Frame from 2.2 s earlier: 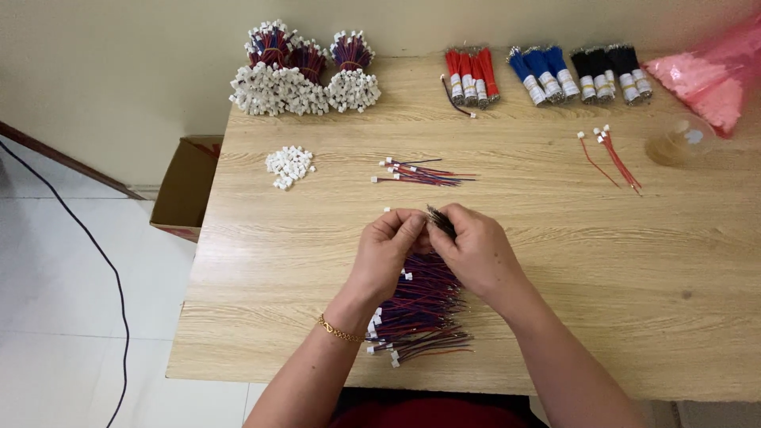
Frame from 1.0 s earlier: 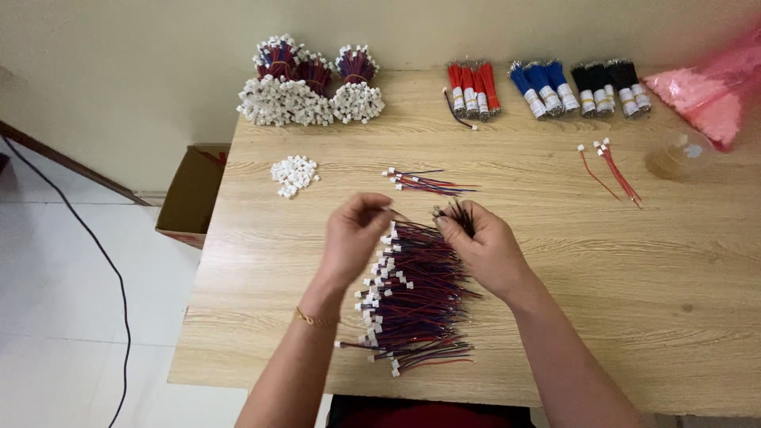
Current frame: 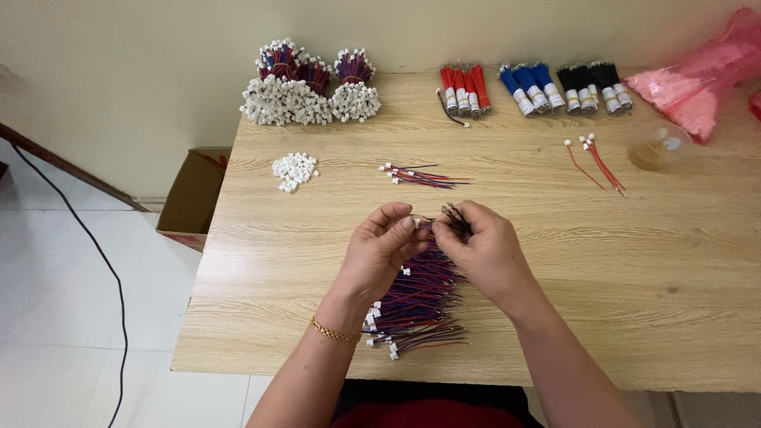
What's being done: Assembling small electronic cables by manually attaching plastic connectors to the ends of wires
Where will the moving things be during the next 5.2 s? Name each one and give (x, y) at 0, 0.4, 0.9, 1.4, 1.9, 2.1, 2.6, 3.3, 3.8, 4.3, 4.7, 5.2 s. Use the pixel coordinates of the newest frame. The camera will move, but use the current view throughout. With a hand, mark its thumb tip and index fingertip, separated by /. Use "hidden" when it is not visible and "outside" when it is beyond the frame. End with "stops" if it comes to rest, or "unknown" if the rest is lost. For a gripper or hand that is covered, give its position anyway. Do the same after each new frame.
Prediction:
bunch of black wires: (458, 222) (448, 224) (440, 224) (437, 224) (435, 222) (435, 216) (479, 180) (478, 182) (484, 188) (461, 212) (455, 222) (448, 221)
multicolored cable with white connector: hidden hidden hidden hidden hidden hidden hidden hidden (408, 172) (423, 208) (426, 221) (420, 218)
left hand: (410, 223)/(409, 212) (407, 223)/(406, 213) (400, 222)/(402, 212) (403, 221)/(402, 213) (405, 215)/(405, 210) (408, 212)/(408, 207) (402, 212)/(403, 208) (390, 175)/(388, 170) (382, 177)/(383, 169) (420, 213)/(416, 199) (420, 222)/(421, 218) (412, 223)/(414, 214)
right hand: (435, 228)/(441, 226) (428, 231)/(435, 231) (422, 228)/(430, 228) (419, 228)/(424, 227) (422, 220)/(426, 218) (421, 213)/(425, 214) (467, 169)/(456, 180) (469, 177)/(461, 186) (466, 181)/(459, 187) (444, 210)/(443, 213) (432, 227)/(434, 225) (427, 220)/(428, 219)

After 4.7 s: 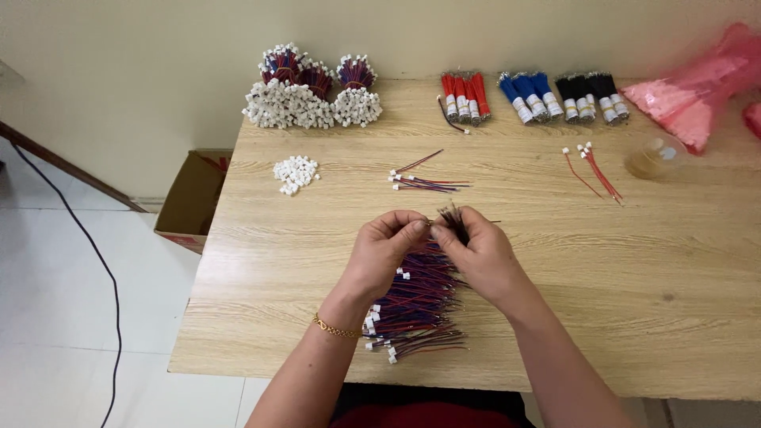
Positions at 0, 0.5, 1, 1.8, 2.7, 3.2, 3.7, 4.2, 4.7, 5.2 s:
bunch of black wires: (458, 225) (451, 223) (451, 223) (439, 224) (497, 197) (488, 190) (474, 207) (458, 222) stops
multicolored cable with white connector: (419, 162) (419, 162) (419, 162) (419, 162) (423, 161) (409, 150) (430, 200) (426, 217) stops
left hand: (422, 224)/(424, 220) (414, 225)/(417, 216) (412, 225)/(414, 211) (417, 228)/(417, 216) (394, 176)/(393, 170) (391, 167)/(393, 161) (411, 196)/(422, 188) (414, 212)/(424, 205) (414, 214)/(425, 209) (415, 215)/(426, 211)
right hand: (435, 229)/(437, 227) (431, 221)/(432, 221) (435, 224)/(440, 223) (430, 229)/(431, 224) (490, 196)/(485, 197) (473, 190)/(471, 191) (452, 204)/(453, 205) (440, 222)/(442, 218) stops

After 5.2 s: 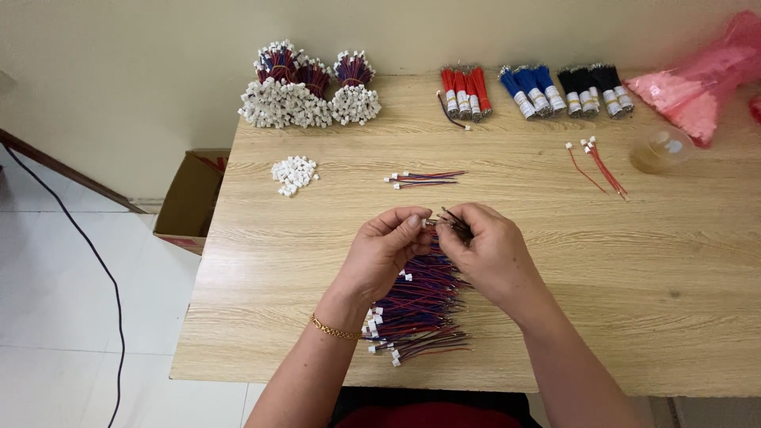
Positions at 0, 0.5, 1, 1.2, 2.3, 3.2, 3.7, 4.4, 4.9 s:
bunch of black wires: (459, 226) (455, 225) (447, 224) (445, 225) (478, 191) (468, 214) (460, 218) (454, 218) (451, 216)
multicolored cable with white connector: hidden hidden hidden hidden (426, 172) (435, 213) (428, 215) stops
left hand: (416, 219)/(427, 214) (415, 217)/(426, 213) (423, 222)/(430, 218) (424, 222)/(430, 218) (409, 171)/(409, 164) (430, 210)/(435, 207) (412, 207)/(424, 206) stops
right hand: (440, 225)/(444, 227) (438, 227)/(440, 222) (434, 230)/(439, 222) (433, 231)/(436, 222) (466, 188)/(463, 198) (443, 213)/(445, 217) (437, 217)/(445, 215) stops

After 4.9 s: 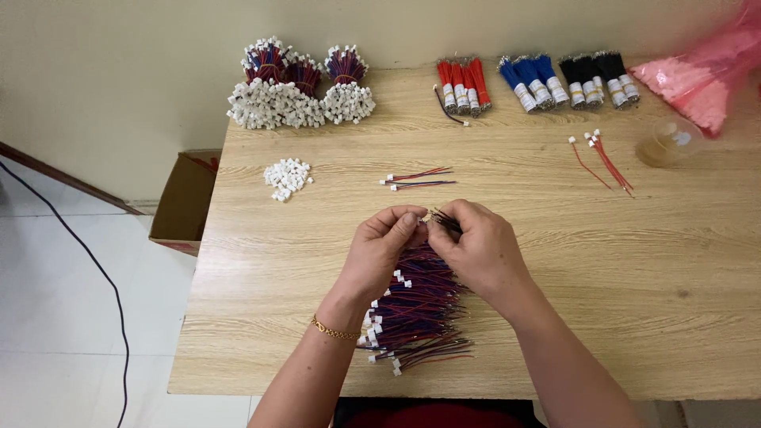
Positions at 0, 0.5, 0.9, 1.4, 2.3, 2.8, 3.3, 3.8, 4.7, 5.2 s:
bunch of black wires: (449, 224) (454, 224) (446, 227) (497, 182) (459, 200) (458, 229) (461, 233) (455, 232) (439, 228) (459, 188)
multicolored cable with white connector: hidden hidden hidden (423, 173) (421, 186) (431, 223) (429, 230) (424, 229) (420, 221) (421, 214)
left hand: (411, 217)/(421, 213) (417, 222)/(424, 217) (418, 226)/(426, 223) (396, 204)/(395, 200) (411, 186)/(412, 179) (428, 224)/(428, 221) (414, 222)/(422, 216) (411, 224)/(419, 219) (420, 227)/(424, 222) (388, 186)/(386, 181)
right hand: (431, 225)/(439, 223) (433, 224)/(442, 227) (433, 230)/(436, 228) (482, 179)/(472, 190) (445, 196)/(443, 208) (441, 229)/(440, 232) (440, 232)/(442, 232) (437, 236)/(441, 235) (426, 232)/(431, 233) (447, 189)/(443, 197)

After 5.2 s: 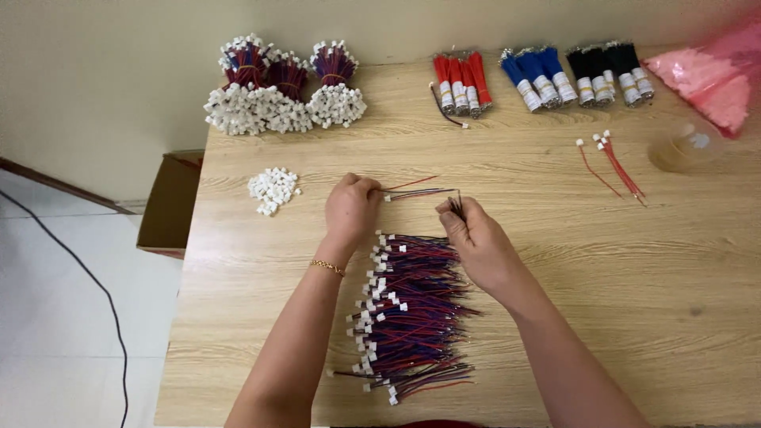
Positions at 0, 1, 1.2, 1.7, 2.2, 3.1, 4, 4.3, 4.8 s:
bunch of black wires: (458, 209) (451, 253) (457, 260) (445, 262) (443, 258) (431, 246) (444, 224) (445, 250) (449, 264)
multicolored cable with white connector: (410, 187) (422, 258) (422, 260) (416, 261) (416, 257) (414, 241) (414, 247) hidden hidden
multicolored cable with white connector: (420, 194) (420, 194) (420, 194) (420, 194) (420, 194) (420, 194) (411, 208) (421, 243) (419, 259)
left hand: (382, 195)/(379, 190) (414, 257)/(419, 252) (410, 256)/(417, 253) (402, 247)/(417, 245) (404, 249)/(415, 244) (411, 241)/(419, 240) (394, 214)/(394, 199) (415, 247)/(417, 236) (410, 258)/(416, 248)
right hand: (445, 211)/(440, 217) (431, 259)/(431, 267) (428, 270)/(431, 265) (428, 265)/(432, 263) (431, 263)/(435, 261) (419, 249)/(425, 246) (438, 231)/(438, 243) (431, 257)/(430, 259) (426, 273)/(428, 271)

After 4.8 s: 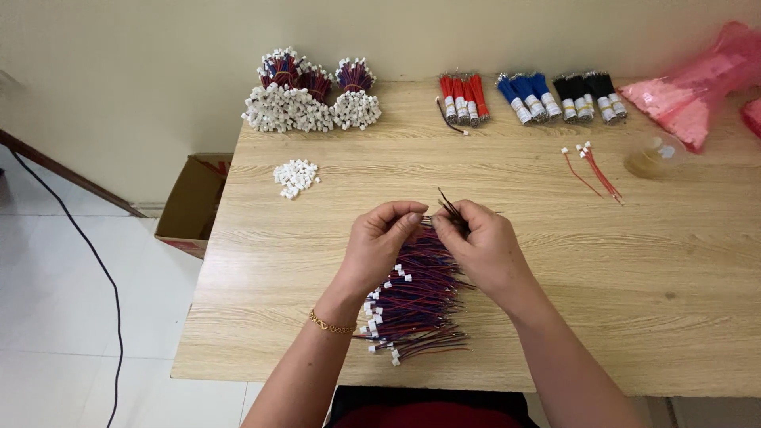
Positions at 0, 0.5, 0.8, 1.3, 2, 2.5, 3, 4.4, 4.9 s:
bunch of black wires: (454, 215) (449, 211) (449, 211) (448, 210) (455, 196) (554, 205) (595, 164) (517, 185) (516, 172)
bunch of red wires with white connectors: (601, 174) (601, 174) (601, 174) (601, 174) (601, 174) (601, 174) (589, 163) (493, 183) (493, 183)
single red wire with white connector: (577, 176) (577, 176) (577, 176) (577, 176) (577, 176) (571, 170) (566, 164) (481, 183) (496, 154)
left hand: (420, 215)/(426, 209) (412, 216)/(419, 208) (413, 215)/(421, 208) (418, 214)/(425, 208) (418, 210)/(422, 205) (393, 220)/(393, 215) (384, 226)/(386, 219) (469, 176)/(473, 171) (475, 156)/(478, 148)
right hand: (435, 222)/(436, 222) (438, 216)/(445, 216) (437, 217)/(442, 219) (441, 217)/(447, 215) (445, 201)/(438, 205) (544, 201)/(549, 201) (568, 172)/(598, 174) (521, 191)/(514, 192) (518, 178)/(513, 179)

